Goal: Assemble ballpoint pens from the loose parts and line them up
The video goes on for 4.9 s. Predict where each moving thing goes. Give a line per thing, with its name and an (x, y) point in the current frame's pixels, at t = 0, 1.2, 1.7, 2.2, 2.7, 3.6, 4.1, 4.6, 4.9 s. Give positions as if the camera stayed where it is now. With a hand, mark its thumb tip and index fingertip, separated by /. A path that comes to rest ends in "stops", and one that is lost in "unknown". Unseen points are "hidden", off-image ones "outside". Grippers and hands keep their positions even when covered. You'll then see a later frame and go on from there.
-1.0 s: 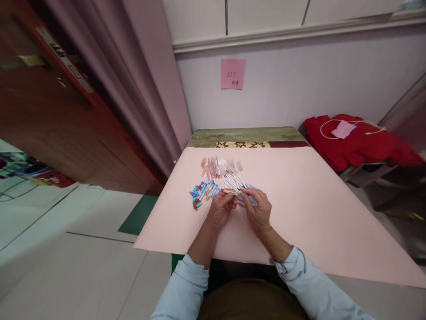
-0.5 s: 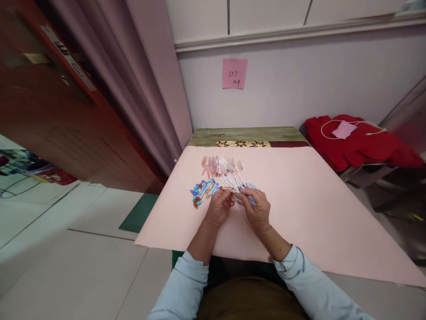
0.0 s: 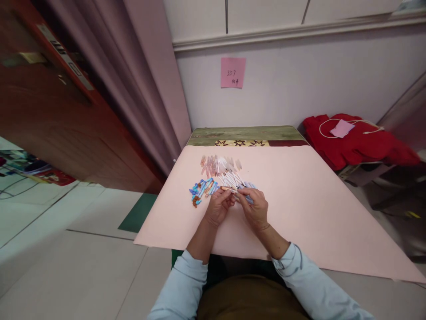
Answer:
short peach pen grip section: (226, 188) (227, 189) (227, 189) (226, 188) (227, 189) (208, 183) (207, 184) (208, 184) (214, 185)
left hand: (230, 190)/(233, 192) (231, 192)/(232, 194) (225, 189)/(226, 189) (227, 191)/(228, 189) (230, 192)/(231, 190) (209, 185)/(210, 184) (207, 184)/(208, 184) (208, 184)/(210, 184) (216, 186)/(216, 185)
right hand: (240, 194)/(239, 194) (237, 196)/(238, 195) (239, 195)/(238, 195) (238, 198)/(235, 193) (237, 199)/(234, 194) (237, 197)/(236, 197) (222, 198)/(225, 199) (226, 194)/(228, 196) (238, 190)/(238, 192)

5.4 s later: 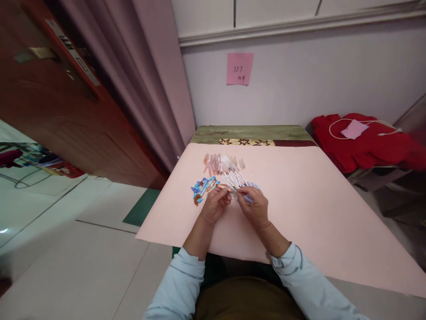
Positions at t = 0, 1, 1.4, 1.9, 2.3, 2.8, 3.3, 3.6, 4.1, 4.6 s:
short peach pen grip section: (224, 187) (226, 188) (227, 189) (217, 184) (210, 181) (213, 183) (221, 185) (223, 187) stops
left hand: (228, 189)/(229, 189) (231, 190)/(232, 195) (231, 192)/(232, 195) (217, 184)/(218, 185) (211, 184)/(211, 182) (214, 183)/(215, 184) (222, 187)/(224, 185) (223, 188)/(224, 187) (228, 191)/(227, 192) (229, 191)/(229, 191)
right hand: (241, 193)/(238, 193) (236, 195)/(235, 195) (236, 196)/(236, 194) (243, 193)/(240, 196) (239, 194)/(239, 193) (227, 204)/(229, 205) (238, 196)/(235, 195) stops

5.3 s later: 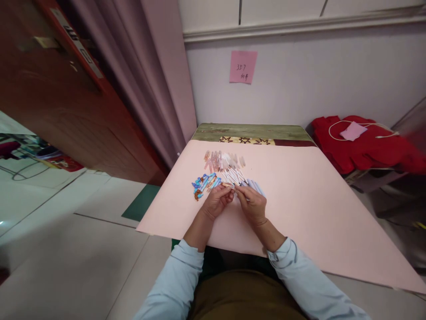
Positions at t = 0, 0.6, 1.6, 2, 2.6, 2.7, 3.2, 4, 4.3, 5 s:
short peach pen grip section: (226, 184) (226, 185) (218, 179) (212, 178) (213, 179) (214, 179) stops
white ink refill: hidden hidden hidden hidden hidden hidden hidden (232, 169) (225, 182) (226, 185)
left hand: (232, 188)/(233, 190) (230, 188)/(230, 189) (220, 182)/(222, 181) (213, 179)/(213, 179) (214, 179)/(214, 181) (214, 179)/(214, 181) (214, 179)/(215, 179) stops
right hand: (239, 191)/(234, 187) (235, 191)/(234, 187) (256, 201)/(254, 200) (257, 202)/(255, 200) (256, 202)/(254, 201) (256, 201)/(254, 200) (243, 181)/(243, 184) (240, 172)/(241, 176) (232, 185)/(234, 190) (253, 203)/(254, 204)

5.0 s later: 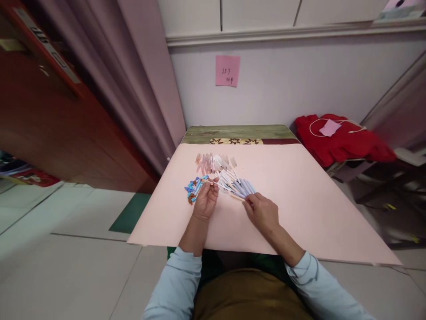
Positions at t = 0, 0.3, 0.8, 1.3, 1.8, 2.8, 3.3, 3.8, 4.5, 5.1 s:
short peach pen grip section: (210, 182) (209, 181) (209, 182) (209, 182) (208, 182) (211, 183) (215, 183) (214, 183) (217, 175) (218, 171)
peach pen barrel: (238, 198) (238, 198) (244, 196) (246, 198) (247, 198) (244, 199) (236, 196) (237, 196) (237, 182) (235, 180)
white ink refill: (219, 187) (219, 186) (220, 187) (220, 185) (220, 186) (223, 188) (223, 186) (223, 189) (225, 178) (225, 175)
left hand: (209, 182)/(211, 181) (209, 182)/(211, 181) (209, 183)/(211, 181) (208, 183)/(210, 181) (207, 182)/(208, 182) (212, 183)/(214, 182) (215, 185)/(217, 184) (214, 184)/(216, 184) (218, 176)/(220, 176) (221, 172)/(223, 172)
right hand: (246, 202)/(247, 203) (246, 201)/(249, 203) (252, 201)/(250, 197) (255, 206)/(253, 202) (253, 203)/(251, 199) (248, 204)/(247, 198) (240, 198)/(240, 198) (239, 200)/(240, 197) (238, 184)/(237, 183) (235, 182)/(234, 181)

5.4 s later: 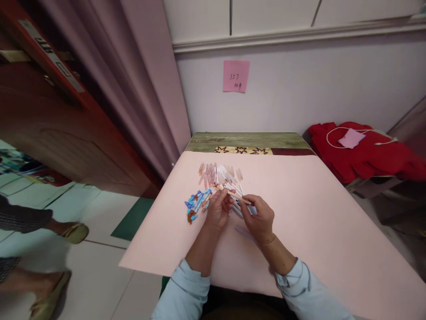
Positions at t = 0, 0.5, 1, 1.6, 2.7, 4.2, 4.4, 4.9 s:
right hand: (243, 202)/(243, 199) (242, 203)/(242, 203) (241, 203)/(242, 203) (241, 202)/(244, 208) (241, 203)/(242, 207) (239, 205)/(241, 203) (240, 205)/(241, 206) (242, 203)/(241, 209)

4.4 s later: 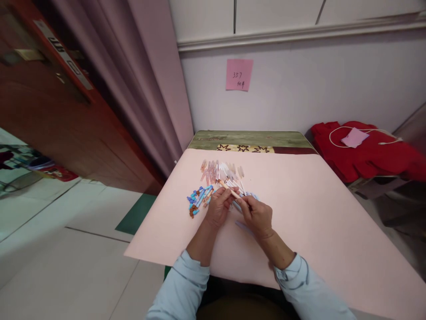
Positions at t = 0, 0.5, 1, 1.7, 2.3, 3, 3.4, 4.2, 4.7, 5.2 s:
short peach pen grip section: (227, 188) (227, 188) (227, 188) (228, 189) (228, 194) (248, 180) (252, 183) (251, 185) (235, 186) (240, 193)
peach pen barrel: (237, 196) (237, 195) (236, 196) (236, 197) (236, 199) (256, 195) (259, 196) (258, 198) (245, 199) (251, 207)
small orange pen top: hidden hidden hidden hidden hidden hidden hidden (191, 212) (208, 187) (233, 181)
left hand: (230, 190)/(234, 188) (231, 190)/(234, 190) (230, 190)/(234, 190) (231, 191)/(234, 191) (232, 191)/(232, 192) (202, 186)/(199, 185) (186, 203)/(185, 203) (190, 221)/(191, 219) (203, 189)/(203, 185) (229, 181)/(228, 176)
right hand: (240, 200)/(241, 202) (243, 198)/(241, 205) (240, 201)/(240, 202) (239, 201)/(239, 201) (238, 201)/(239, 202) (260, 203)/(260, 205) (262, 204)/(262, 205) (261, 206)/(262, 206) (253, 209)/(254, 211) (259, 216)/(260, 219)

